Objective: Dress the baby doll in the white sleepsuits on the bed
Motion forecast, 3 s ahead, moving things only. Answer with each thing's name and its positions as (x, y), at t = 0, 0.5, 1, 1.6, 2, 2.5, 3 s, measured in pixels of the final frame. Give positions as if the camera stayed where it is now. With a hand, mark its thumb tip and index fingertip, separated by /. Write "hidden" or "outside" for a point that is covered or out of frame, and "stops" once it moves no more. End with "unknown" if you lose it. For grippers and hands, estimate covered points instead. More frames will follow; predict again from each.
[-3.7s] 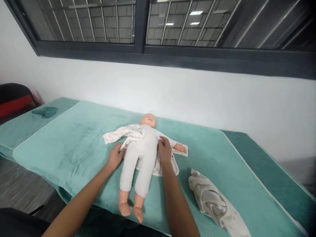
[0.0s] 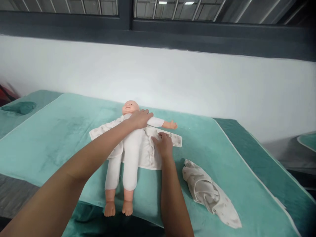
baby doll: (126, 145) (123, 146) (120, 145) (126, 147) stops
white patterned baby top: (144, 144) (145, 146) (146, 144) (126, 135) (121, 139) (121, 139) (128, 138)
left hand: (145, 123)/(150, 119) (141, 125)/(147, 123) (140, 125)/(143, 123) (127, 115)/(130, 116) (111, 150)/(111, 149) (95, 137)/(97, 128) (87, 131)/(91, 125)
right hand: (153, 137)/(156, 135) (161, 135)/(161, 138) unknown

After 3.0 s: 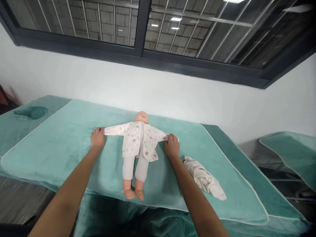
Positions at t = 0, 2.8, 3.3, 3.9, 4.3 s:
baby doll: (139, 147) (139, 147) (139, 147) (139, 147) (140, 140)
white patterned baby top: (140, 140) (141, 140) (141, 140) (141, 140) (143, 133)
left hand: (102, 134)/(104, 128) (101, 135)/(102, 132) (112, 160)/(113, 158) (128, 145)/(125, 141) (136, 138)/(135, 133)
right hand: (168, 141)/(167, 136) outside/(112, 230) (187, 182)/(192, 175) (155, 148)/(158, 145) (153, 138)/(151, 136)

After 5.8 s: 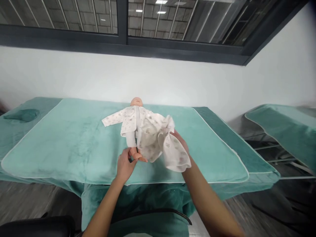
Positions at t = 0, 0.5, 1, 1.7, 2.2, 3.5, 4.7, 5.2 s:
white patterned baby pants: (160, 142) (133, 146) (134, 139) (129, 155) (144, 153) (133, 151) (141, 158) (142, 145)
left hand: (137, 160)/(133, 150) (120, 141)/(118, 136) (119, 126)/(118, 125) (130, 129)/(123, 130) (136, 140)/(134, 139) (133, 145)/(136, 143) (145, 151)/(146, 147) (143, 130)/(144, 129)
right hand: (169, 133)/(163, 131) (143, 140)/(138, 134) (138, 135)/(130, 121) (129, 127)/(135, 121) (135, 120)/(138, 122) (141, 132)/(137, 133) (153, 141)/(151, 143) (152, 125)/(151, 127)

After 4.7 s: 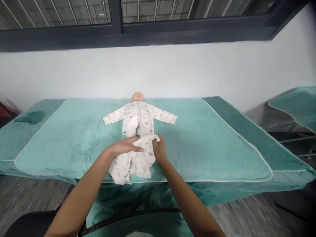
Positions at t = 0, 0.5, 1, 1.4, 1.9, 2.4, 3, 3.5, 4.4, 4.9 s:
white patterned baby pants: (134, 159) (137, 146) (136, 145) (136, 146) (133, 145) (136, 145) (137, 150) (141, 158) (137, 162) (134, 163)
left hand: (144, 149)/(146, 145) (143, 127)/(145, 125) (139, 128)/(140, 126) (139, 127)/(136, 130) (139, 118)/(137, 120) (135, 125)/(134, 126) (137, 137)/(137, 137) (134, 152)/(135, 152) (123, 161)/(121, 159) (121, 157)/(125, 159)
right hand: (154, 137)/(153, 140) (154, 121)/(153, 122) (144, 130)/(145, 123) (142, 127)/(143, 127) (135, 128)/(139, 131) (135, 127)/(134, 125) (135, 134)/(136, 133) (137, 139)/(138, 140) (133, 147)/(134, 142) (133, 145)/(133, 145)

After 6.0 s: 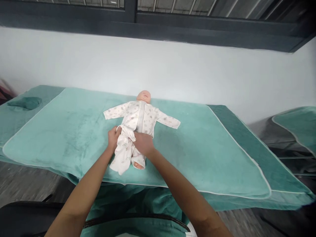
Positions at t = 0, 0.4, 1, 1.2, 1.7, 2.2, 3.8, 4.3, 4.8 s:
white patterned baby pants: (127, 150) (129, 150) (127, 151) (128, 151) (128, 151) (129, 150) (127, 151) (126, 161) (125, 152)
left hand: (121, 127)/(119, 134) (121, 141)/(123, 137) (127, 144)/(127, 133) (125, 141)/(124, 132) (121, 149)/(122, 148) (123, 148)/(125, 146) (122, 147)/(123, 144) (123, 166)/(122, 156) (117, 145)/(117, 149)
right hand: (133, 137)/(133, 138) (137, 134)/(135, 135) (131, 148)/(130, 135) (133, 150)/(130, 141) (131, 142)/(130, 139) (132, 146)/(130, 137) (129, 144)/(129, 137) (128, 157)/(126, 146) (130, 143)/(130, 140)

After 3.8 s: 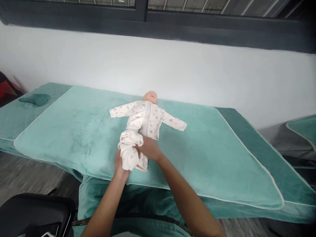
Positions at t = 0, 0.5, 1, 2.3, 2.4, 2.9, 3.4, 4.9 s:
white patterned baby pants: (131, 150) (130, 160) (130, 152) (135, 146) (134, 146) (136, 146) (137, 147) (137, 149)
left hand: (127, 146)/(128, 143) (128, 166)/(126, 155) (122, 144)/(122, 148) (127, 143)/(125, 149) (126, 142)/(125, 148) (123, 134)/(123, 135) (123, 137)/(126, 137) (126, 140)/(127, 139)
right hand: (134, 144)/(134, 137) (134, 157)/(131, 146) (135, 143)/(135, 140) (138, 136)/(137, 137) (139, 136)/(137, 137) (140, 138)/(137, 138) (141, 133)/(143, 130) (152, 142)/(151, 139)

